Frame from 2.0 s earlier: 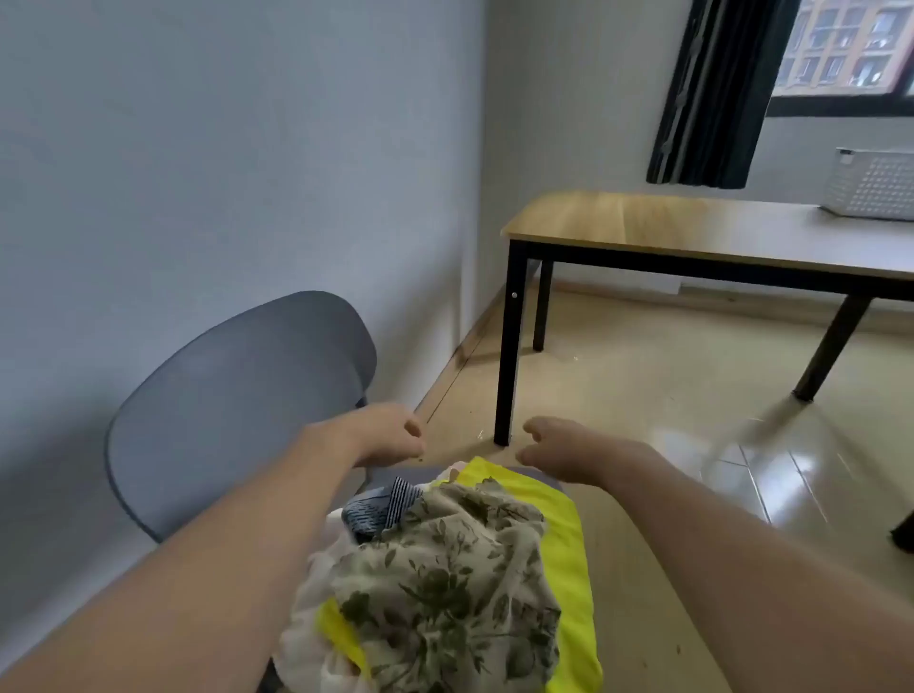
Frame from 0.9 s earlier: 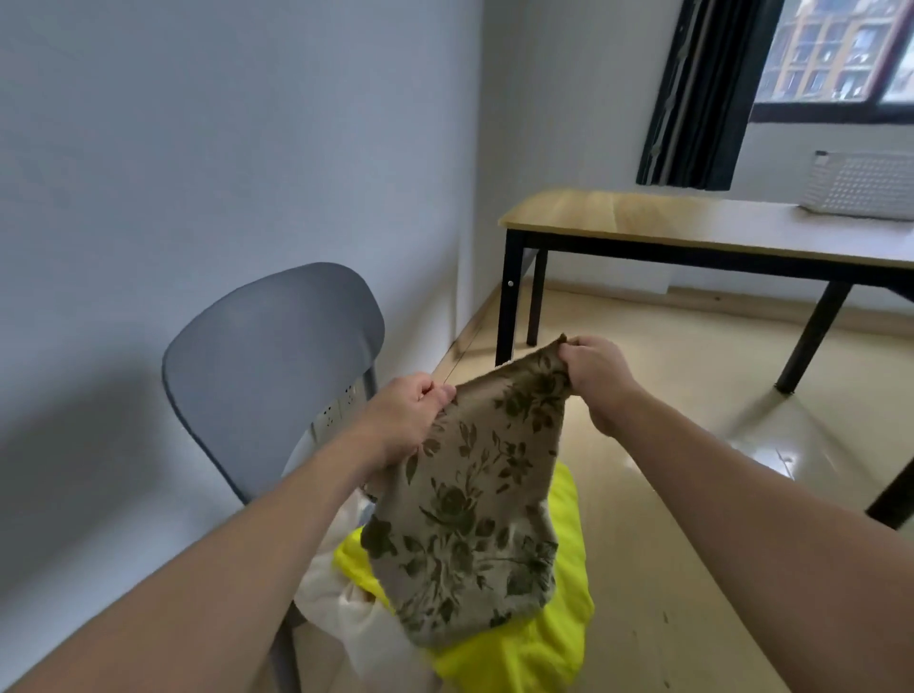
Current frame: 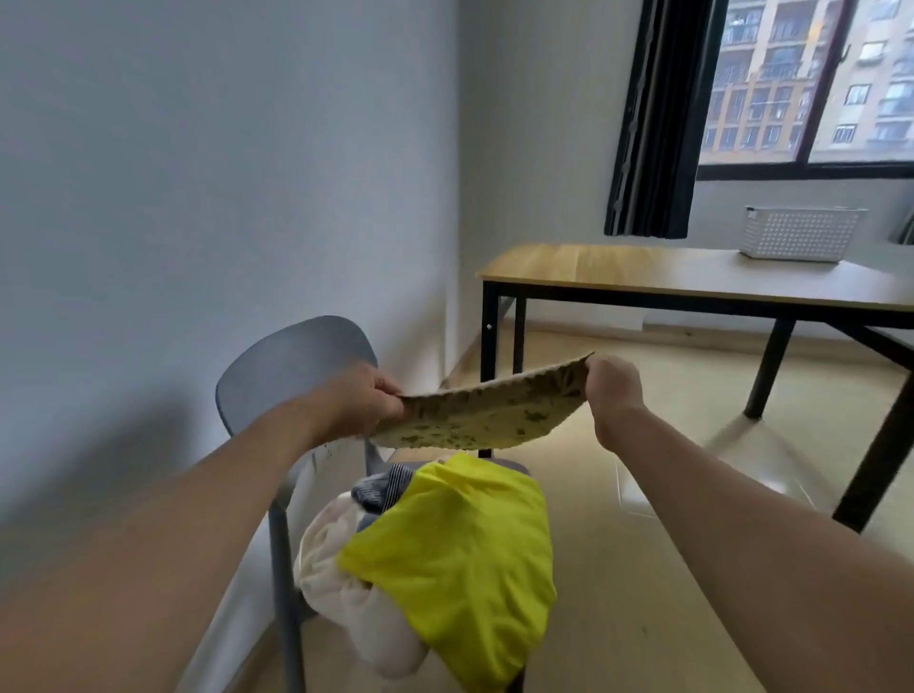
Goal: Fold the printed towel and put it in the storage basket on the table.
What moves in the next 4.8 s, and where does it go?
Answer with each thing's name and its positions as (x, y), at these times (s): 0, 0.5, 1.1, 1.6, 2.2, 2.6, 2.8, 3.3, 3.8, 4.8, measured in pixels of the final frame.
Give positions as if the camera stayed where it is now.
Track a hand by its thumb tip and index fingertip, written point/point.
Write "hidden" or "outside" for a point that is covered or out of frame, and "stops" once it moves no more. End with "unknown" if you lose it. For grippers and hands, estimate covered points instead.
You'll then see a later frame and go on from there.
floral printed towel: (483, 414) (470, 545) (456, 516) (457, 503) (475, 472) (488, 508) (469, 521) (424, 533) (438, 532) (488, 487)
left hand: (411, 410)/(415, 423) (401, 554)/(397, 563) (394, 496)/(395, 511) (399, 465)/(394, 481) (388, 435)/(392, 423) (399, 517)/(398, 503) (407, 523)/(396, 508) (363, 541)/(365, 535) (368, 548)/(388, 528) (475, 432)/(469, 441)
right hand: (600, 364)/(579, 370) (571, 528)/(564, 530) (529, 478)/(522, 477) (522, 455)/(519, 464) (582, 418)/(563, 411) (578, 421)/(563, 421) (552, 417)/(535, 413) (433, 558)/(431, 543) (433, 638)/(435, 596) (523, 486)/(515, 498)

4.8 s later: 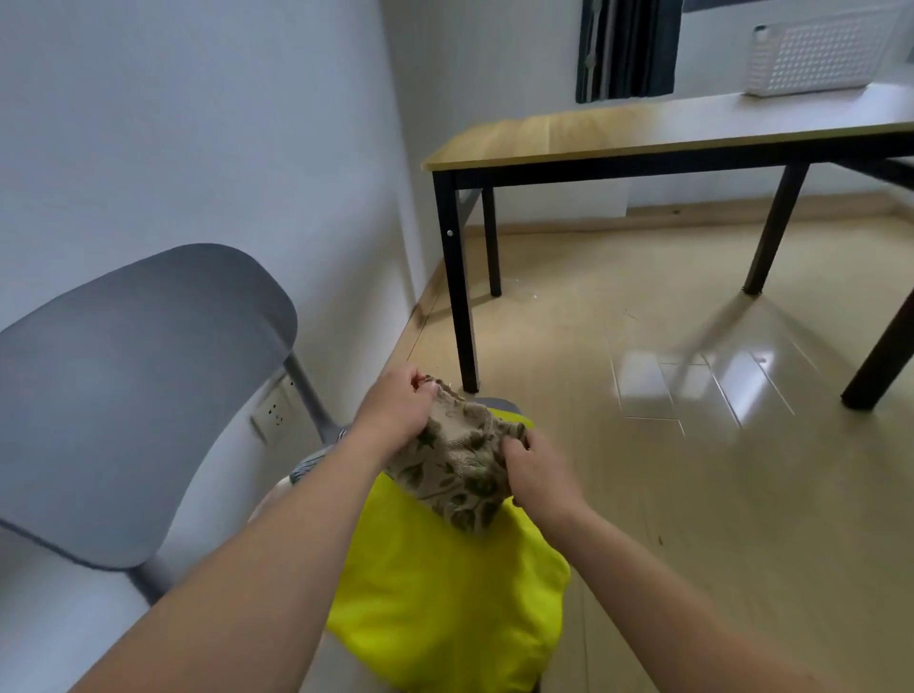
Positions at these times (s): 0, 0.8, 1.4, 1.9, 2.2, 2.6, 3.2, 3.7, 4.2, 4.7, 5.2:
floral printed towel: (457, 457) (452, 456) (422, 462) (418, 543) (423, 539) (433, 522) (430, 503) (457, 409) (464, 37) outside outside
left hand: (434, 377)/(427, 390) (403, 389)/(427, 394) (356, 432)/(354, 423) (369, 594)/(376, 583) (376, 522)/(375, 536) (371, 495)/(365, 508) (393, 449)/(393, 476) (414, 367)/(422, 380) (442, 30)/(451, 85) outside outside
right hand: (508, 440)/(499, 457) (513, 403)/(495, 413) (485, 396)/(458, 373) (492, 555)/(471, 547) (475, 497)/(473, 496) (473, 490)/(474, 494) (470, 429)/(464, 459) (501, 341)/(505, 382) (511, 14)/(518, 69) outside outside

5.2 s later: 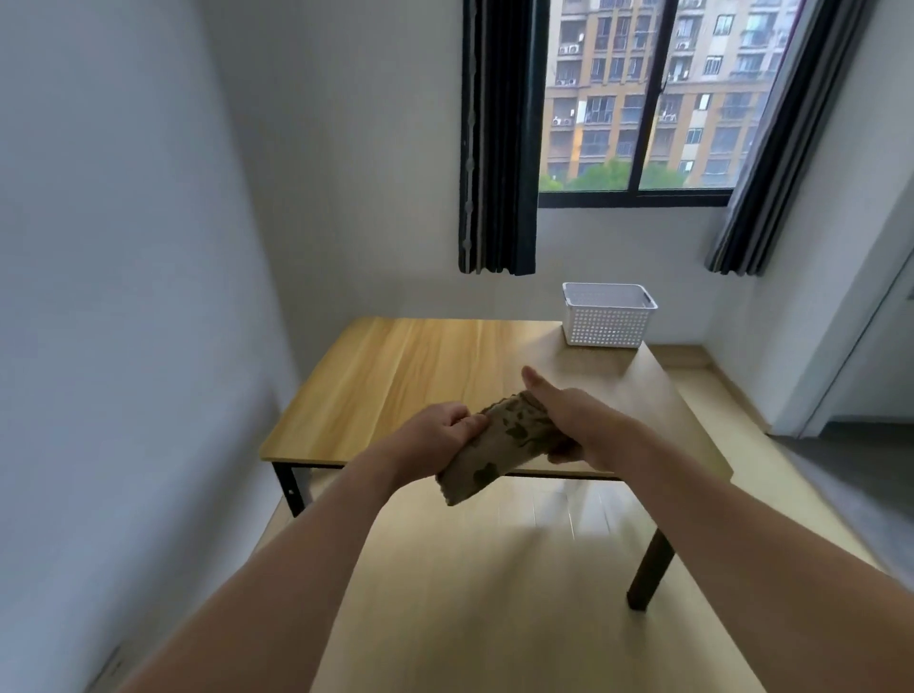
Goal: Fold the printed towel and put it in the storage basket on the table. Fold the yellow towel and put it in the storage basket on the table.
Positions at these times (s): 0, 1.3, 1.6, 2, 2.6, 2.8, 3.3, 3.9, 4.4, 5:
floral printed towel: (500, 446) (720, 271) (681, 257) (636, 291) (631, 329) (633, 323) (642, 307) (642, 307) hidden hidden
left hand: (487, 415)/(480, 436) (700, 268)/(696, 281) (663, 257)/(662, 267) (619, 294)/(622, 299) (619, 326)/(616, 332) (615, 320)/(612, 326) (621, 264)/(610, 264) (616, 280)/(594, 272) (561, 331)/(531, 317) (308, 504)/(270, 481)
right hand: (519, 368)/(525, 414) (703, 256)/(696, 263) (666, 247)/(659, 253) (628, 280)/(629, 281) (618, 317)/(612, 321) (618, 311)/(616, 316) (638, 259)/(629, 260) (644, 271)/(629, 265) (601, 322)/(579, 308) (422, 459)/(405, 440)

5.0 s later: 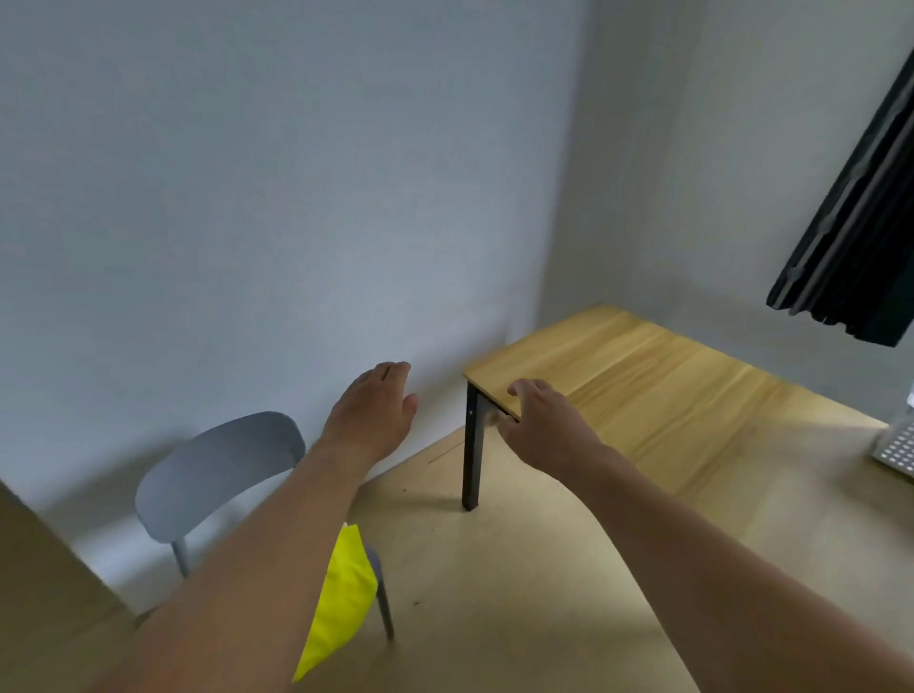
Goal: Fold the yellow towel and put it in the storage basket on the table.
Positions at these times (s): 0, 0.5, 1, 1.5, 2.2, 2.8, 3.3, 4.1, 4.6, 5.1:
yellow towel: (337, 600) (337, 600) (337, 600) (337, 600) (301, 610) (241, 593) (126, 600) (114, 587) (161, 610) (197, 540)
left hand: (412, 389)/(404, 362) (238, 392)/(244, 367) (185, 401)/(197, 386) (260, 510)/(260, 511) (259, 558)/(250, 553) (188, 547)/(200, 550) (94, 517)/(79, 527) (68, 526)/(73, 520) (113, 513)/(94, 521) (148, 498)/(147, 493)
right hand: (509, 415)/(511, 395) (334, 410)/(349, 386) (257, 411)/(276, 395) (313, 499)/(326, 491) (346, 534)/(346, 538) (268, 526)/(268, 531) (145, 538)/(124, 541) (95, 542)/(117, 546) (180, 550)/(178, 537) (226, 526)/(221, 520)

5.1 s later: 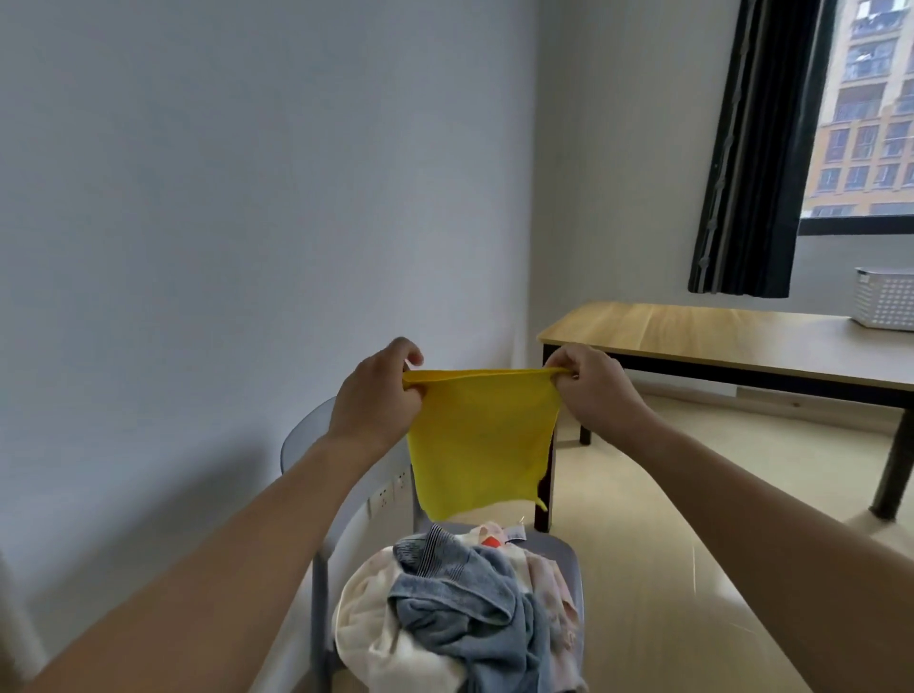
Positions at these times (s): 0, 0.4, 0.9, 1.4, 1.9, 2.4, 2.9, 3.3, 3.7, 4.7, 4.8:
yellow towel: (483, 440) (479, 638) (462, 609) (459, 617) (456, 620) (449, 630) (473, 608) (472, 616) (477, 611) (495, 618) (496, 613)
left hand: (411, 381)/(416, 367) (439, 692)/(430, 674) (401, 576)/(396, 581) (405, 588)/(412, 587) (408, 563)/(407, 587) (427, 567)/(409, 593) (439, 559)/(438, 577) (422, 608)/(433, 608) (408, 641)/(444, 609) (450, 572)/(443, 593) (450, 568)/(443, 588)
right hand: (557, 371)/(542, 370) (579, 628)/(562, 636) (500, 537)/(487, 543) (483, 547)/(473, 550) (485, 554)/(479, 565) (486, 580)/(487, 588) (514, 547)/(513, 550) (485, 546)/(486, 527) outside/(487, 634) (528, 601)/(525, 606) (529, 593)/(525, 599)

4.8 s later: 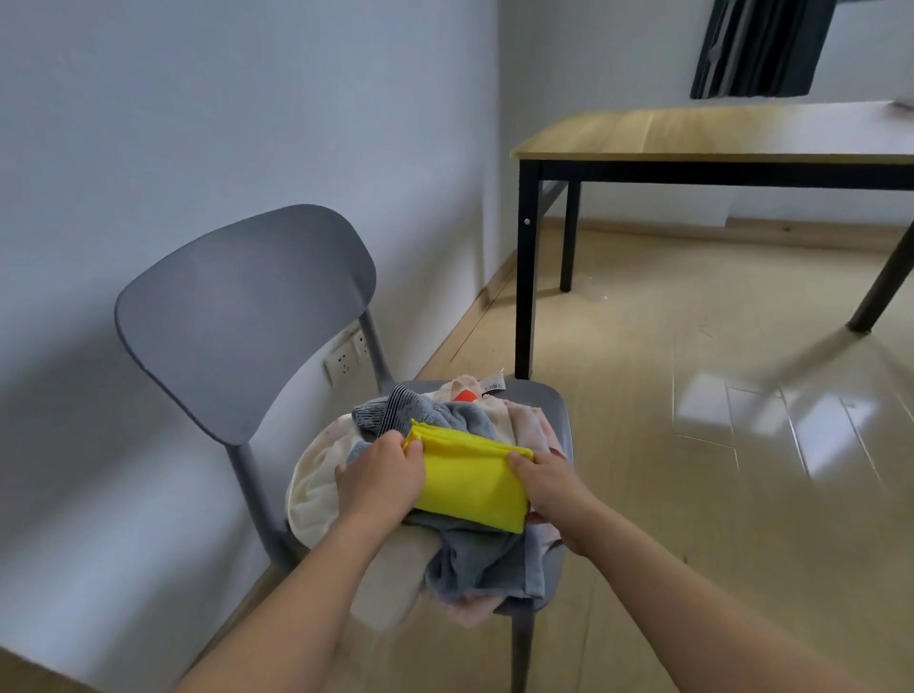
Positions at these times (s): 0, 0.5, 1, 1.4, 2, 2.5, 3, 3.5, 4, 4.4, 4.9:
yellow towel: (470, 477) (477, 469) (481, 461) (510, 442) (567, 402) (622, 250) outside outside outside outside outside
left hand: (412, 432)/(405, 455) (426, 426)/(407, 438) (437, 420)/(446, 438) (461, 380)/(462, 378) (515, 332)/(511, 356) (582, 189)/(575, 218) outside outside outside outside outside
right hand: (511, 448)/(506, 454) (515, 434)/(518, 436) (535, 401)/(521, 398) (568, 362)/(553, 364) (617, 335)/(614, 357) (672, 199)/(668, 225) outside outside outside outside outside

